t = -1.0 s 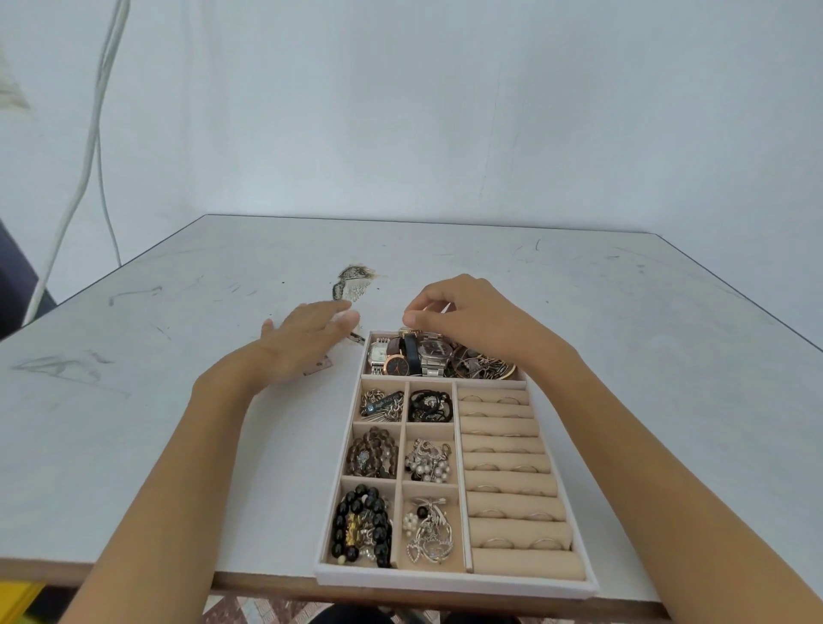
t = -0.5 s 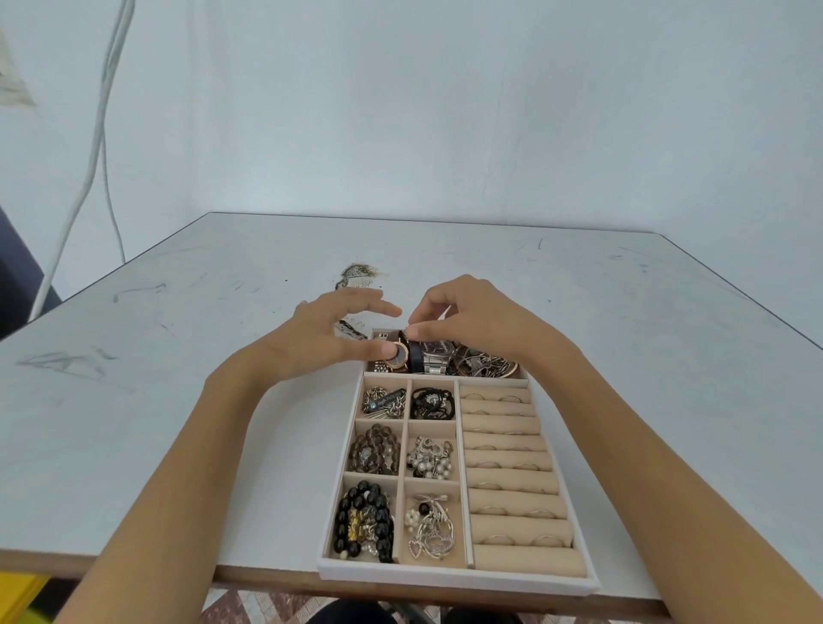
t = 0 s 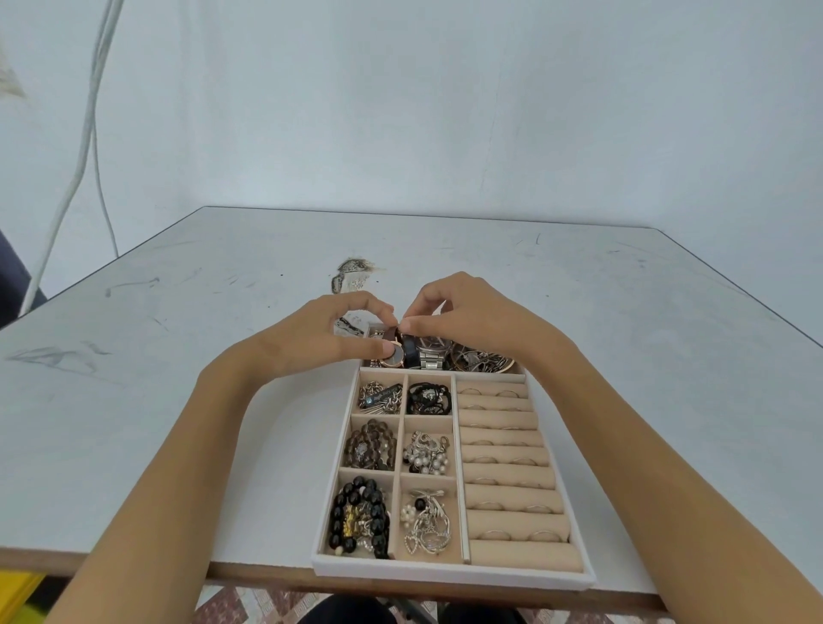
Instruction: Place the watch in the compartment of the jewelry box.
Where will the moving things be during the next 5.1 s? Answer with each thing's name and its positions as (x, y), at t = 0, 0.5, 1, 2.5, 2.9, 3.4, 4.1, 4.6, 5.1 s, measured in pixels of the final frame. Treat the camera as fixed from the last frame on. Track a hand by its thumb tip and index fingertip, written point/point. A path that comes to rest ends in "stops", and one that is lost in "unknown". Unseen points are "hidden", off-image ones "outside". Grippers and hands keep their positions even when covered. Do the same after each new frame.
white jewelry box with compartments: (449, 440) (449, 440) (448, 438) (454, 430) (454, 430) (454, 430) (454, 430) (455, 431) (458, 405)
black-strapped watch: (408, 346) (408, 347) (408, 347) (427, 347) (431, 348) stops
left hand: (395, 346)/(401, 325) (383, 303)/(383, 287) (389, 370)/(378, 322) (418, 343)/(429, 312) (424, 342)/(424, 332) (418, 351)/(429, 330) (382, 339)/(375, 297) (389, 360)/(373, 313) (396, 343)/(385, 295)
right hand: (398, 322)/(404, 324) (491, 271)/(489, 256) (511, 362)/(516, 326) (438, 345)/(429, 323) (446, 341)/(439, 317) (444, 345)/(428, 331) (493, 313)/(503, 259) (522, 368)/(530, 320) (525, 338)/(527, 298)

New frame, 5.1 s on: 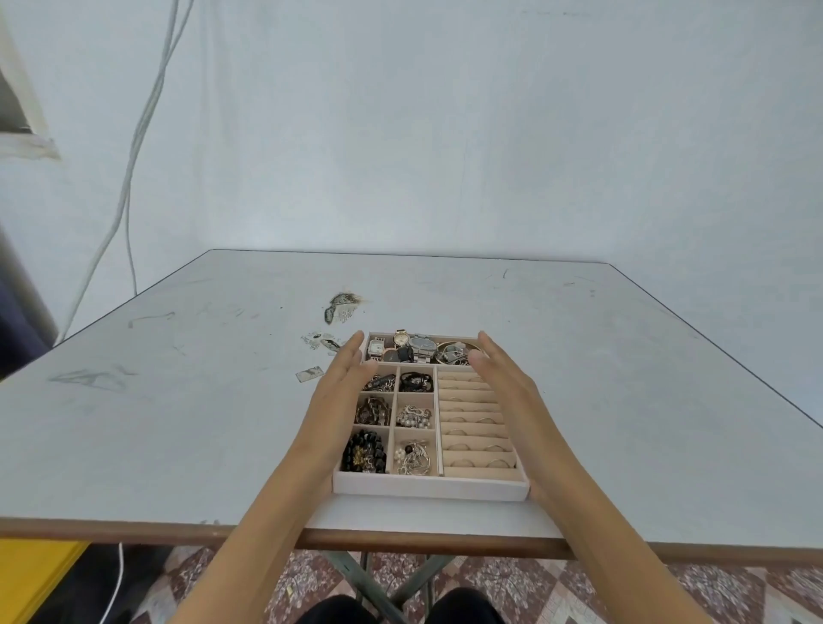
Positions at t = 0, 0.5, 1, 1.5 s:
white jewelry box with compartments: (428, 408) (439, 318) (439, 305) (436, 315)
left hand: (376, 355)/(368, 319) (406, 281)/(403, 257) (401, 263)/(408, 254) (401, 272)/(410, 268)
right hand: (473, 347)/(478, 319) (475, 254)/(479, 241) (471, 245)/(464, 252) (469, 259)/(462, 266)

